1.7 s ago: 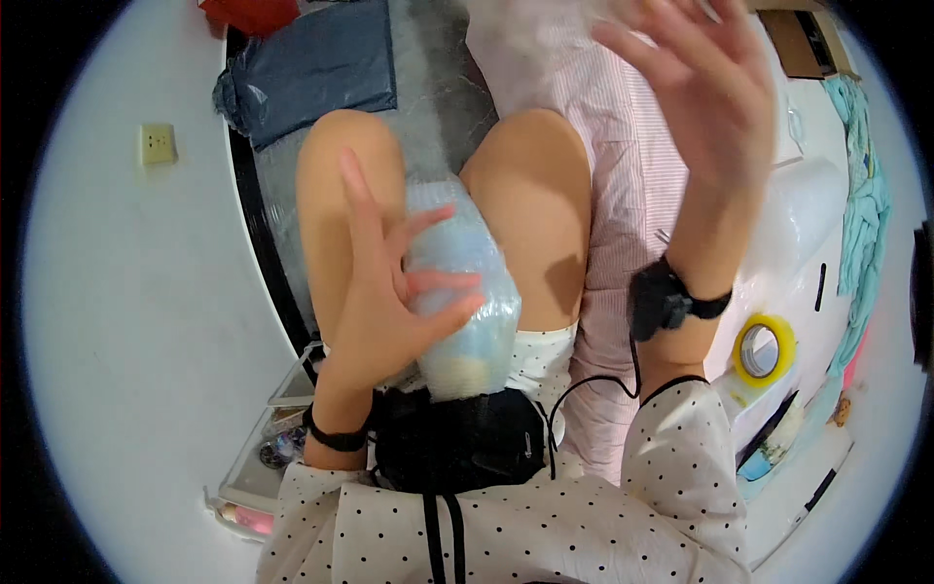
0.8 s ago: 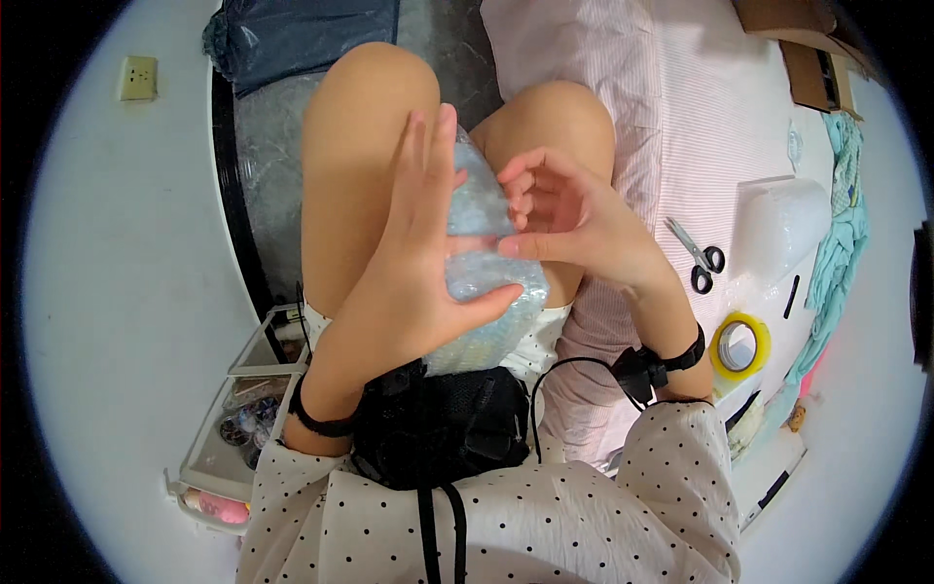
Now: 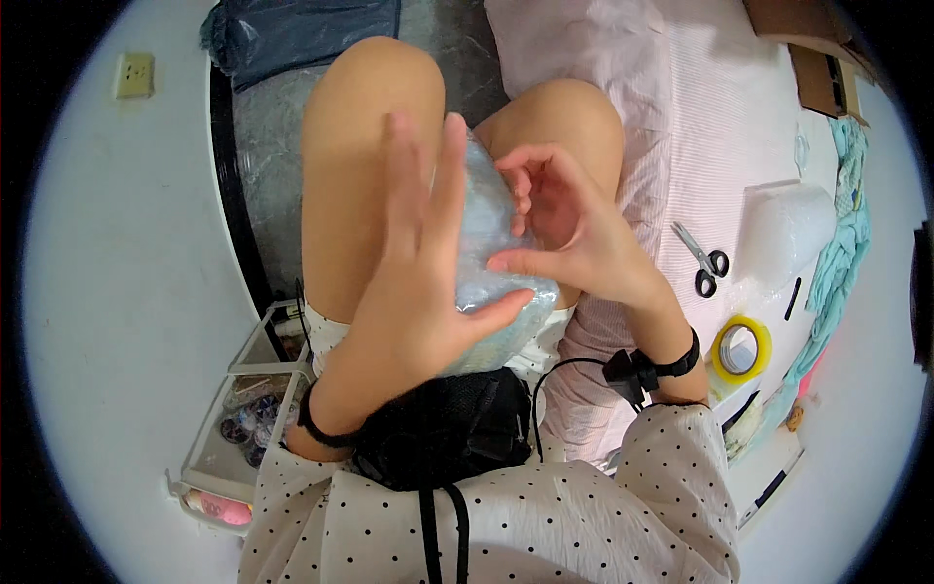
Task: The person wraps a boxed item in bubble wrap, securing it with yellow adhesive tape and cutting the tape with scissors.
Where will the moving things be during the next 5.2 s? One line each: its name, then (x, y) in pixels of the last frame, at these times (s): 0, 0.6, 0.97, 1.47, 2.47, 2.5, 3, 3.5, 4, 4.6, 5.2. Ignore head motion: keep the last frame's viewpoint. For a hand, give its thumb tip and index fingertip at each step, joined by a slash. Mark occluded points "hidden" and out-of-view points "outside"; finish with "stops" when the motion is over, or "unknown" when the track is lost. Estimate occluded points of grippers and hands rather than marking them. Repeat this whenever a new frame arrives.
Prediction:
bubble-wrapped pastel box: (486, 255) (481, 252) (483, 256) (482, 270) (722, 322) (717, 342) hidden (793, 29) (743, 131) outside (669, 71)
left hand: (510, 285)/(473, 139) (491, 314)/(495, 278) (479, 319)/(496, 276) (477, 323)/(493, 255) (245, 314)/(352, 104) (201, 323)/(327, 81) unknown
right hand: (494, 273)/(501, 166) (460, 227)/(470, 198) (456, 214)/(468, 199) (519, 275)/(504, 237) (839, 451)/(875, 384) (833, 462)/(877, 389) (899, 300)/(901, 206) (759, 125)/(734, 82) (806, 221)/(811, 167) (772, 182)/(768, 137) (781, 204)/(815, 156)

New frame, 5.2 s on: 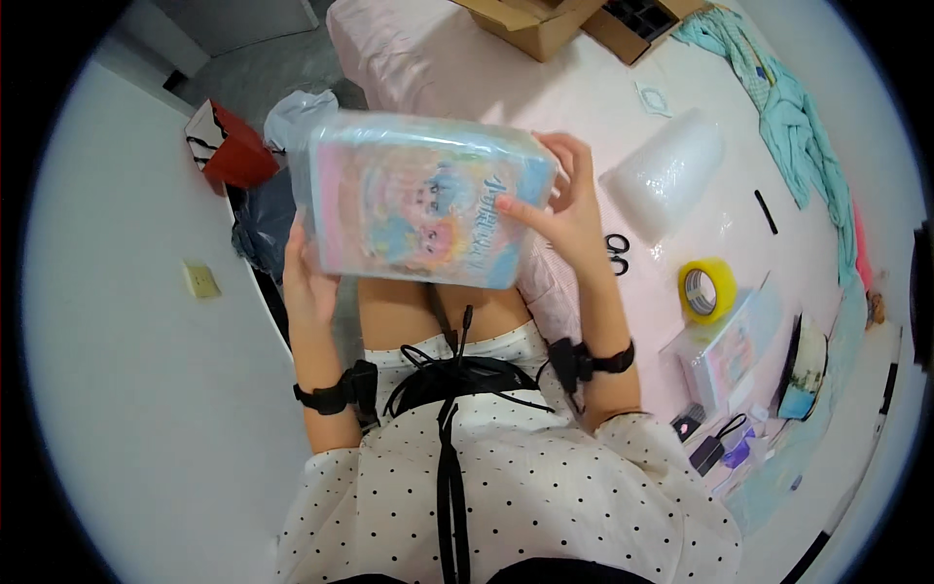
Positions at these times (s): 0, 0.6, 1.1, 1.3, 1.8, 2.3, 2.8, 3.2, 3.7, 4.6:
bubble-wrapped pastel box: (423, 199) (426, 246) (424, 250) (424, 252) (391, 228) (390, 227) (359, 310) (363, 321) (372, 317) (368, 332)
left hand: (293, 228)/(318, 206) (312, 276)/(305, 260) (378, 238)/(372, 211) (376, 237)/(371, 217) (335, 256)/(313, 220) (352, 274)/(316, 235) (298, 360)/(257, 257) (344, 341)/(303, 281) (339, 389)/(268, 321) (343, 326)/(317, 246)
right hand: (500, 206)/(549, 136) (455, 200)/(467, 147) (503, 209)/(501, 196) (499, 221)/(497, 207) (472, 209)/(472, 163) (462, 205)/(448, 179) (435, 359)/(402, 326) (439, 343)/(436, 237) (452, 351)/(456, 278) (453, 396)/(439, 358)

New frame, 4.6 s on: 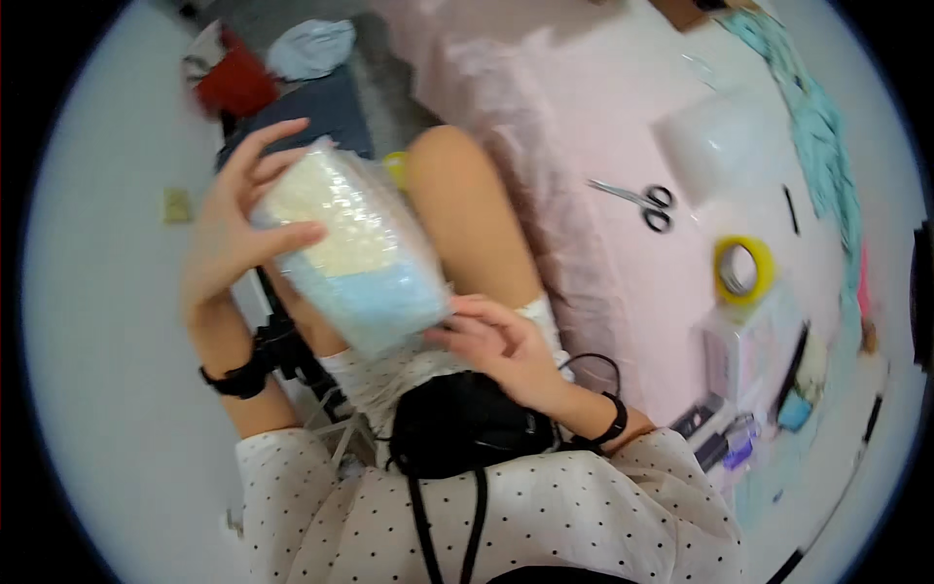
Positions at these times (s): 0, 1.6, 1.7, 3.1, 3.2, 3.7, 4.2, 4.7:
bubble-wrapped pastel box: (355, 248) (367, 195) (370, 188) (441, 204) (443, 203) (445, 200) (462, 197) (454, 192)
left hand: (322, 233)/(306, 126) (264, 265)/(282, 230) (264, 260)/(282, 221) (359, 209)/(365, 186) (363, 205)/(366, 189) (367, 196)/(368, 153) (379, 181)/(408, 133) (367, 170)/(399, 132)
right hand: (459, 353)/(447, 298) (441, 258)/(459, 207) (444, 258)/(463, 208) (514, 287)/(536, 251) (515, 284)/(539, 252) (518, 268)/(537, 200) (528, 252)/(523, 204) (516, 248)/(515, 200)

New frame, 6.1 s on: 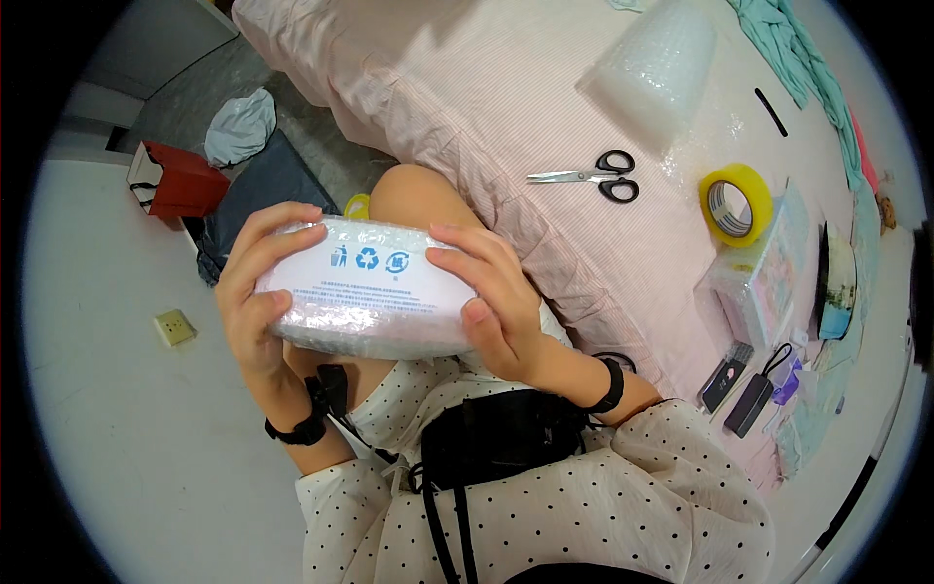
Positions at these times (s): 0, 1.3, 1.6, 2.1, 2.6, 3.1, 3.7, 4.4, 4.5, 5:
bubble-wrapped pastel box: (368, 288) (377, 280) (377, 240) (392, 229) (397, 231) (393, 233) (396, 238) (338, 282) stops
black-handled scissors: (591, 177) (591, 177) (591, 177) (591, 177) (591, 177) (591, 177) (591, 177) (591, 177) (591, 177) (634, 223)
bubble wrap roll: (652, 73) (652, 73) (652, 73) (652, 73) (652, 73) (652, 73) (652, 73) (652, 73) (664, 65) (644, 23)
left hand: (282, 300)/(315, 230) (281, 273)/(323, 212) (139, 283)/(158, 207) (289, 336)/(294, 273) (308, 329)/(293, 261) (308, 331)/(294, 263) (293, 287)/(301, 255) (360, 413)/(355, 335) (560, 297)/(570, 234) (642, 105)/(655, 74)
right hand: (473, 304)/(440, 253) (447, 329)/(449, 235) (437, 237)/(483, 156) (512, 162)/(488, 145) (514, 167)/(481, 146) (514, 168)/(481, 148) (420, 337)/(504, 224) (681, 164)/(681, 153) (659, 164)/(657, 153) (630, 239)/(639, 229)

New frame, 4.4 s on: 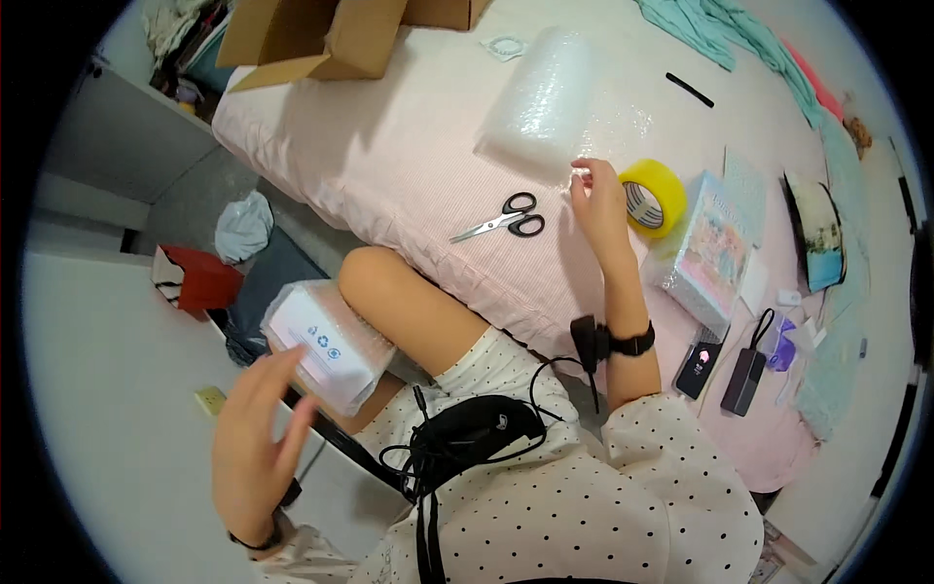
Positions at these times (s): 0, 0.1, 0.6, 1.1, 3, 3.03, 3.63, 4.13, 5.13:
black-handled scissors: (502, 222) (502, 222) (543, 247) (566, 201) (514, 258) (512, 258) (511, 249) stops
bubble wrap roll: (540, 102) (540, 99) (517, 67) (454, 64) (423, 121) (422, 122) (422, 126) stops
left hand: (312, 398)/(304, 355) (394, 317)/(400, 281) (526, 145)/(532, 112) (424, 120)/(456, 83) (501, 214)/(505, 224) (502, 214)/(505, 224) (507, 221)/(509, 233) stops
right hand: (570, 182)/(569, 172) (556, 189)/(552, 180) (550, 261)/(557, 250) (581, 220)/(590, 208) (505, 279)/(496, 293) (505, 279)/(495, 294) (506, 263)/(492, 287) stops

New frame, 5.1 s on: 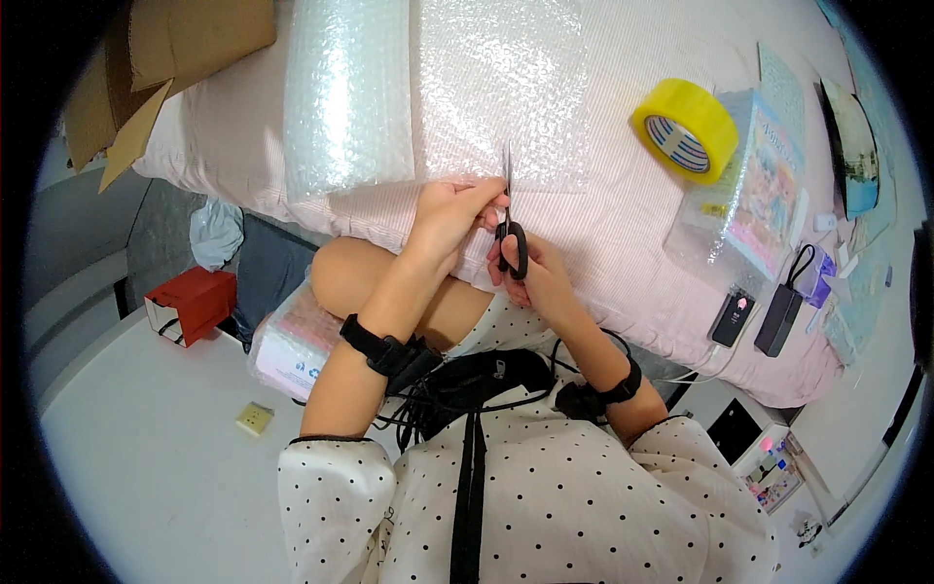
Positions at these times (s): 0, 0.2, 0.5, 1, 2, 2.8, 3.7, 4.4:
black-handled scissors: (508, 219) (509, 215) (513, 208) (517, 215) (514, 204) (521, 211) (527, 226) (518, 225)
bubble wrap roll: (349, 91) (350, 92) (351, 92) (353, 93) (355, 95) (364, 96) (373, 98) (373, 94)
left hand: (500, 178)/(503, 198) (499, 178)/(502, 199) (503, 186)/(503, 200) (499, 171)/(504, 185) (503, 177)/(506, 188) (514, 164)/(510, 171) stops
right hand: (500, 241)/(495, 258) (500, 239)/(493, 255) (506, 224)/(491, 250) (515, 232)/(496, 252) (507, 219)/(495, 245) (525, 223)/(501, 254) (532, 238)/(502, 263) (514, 240)/(497, 263)

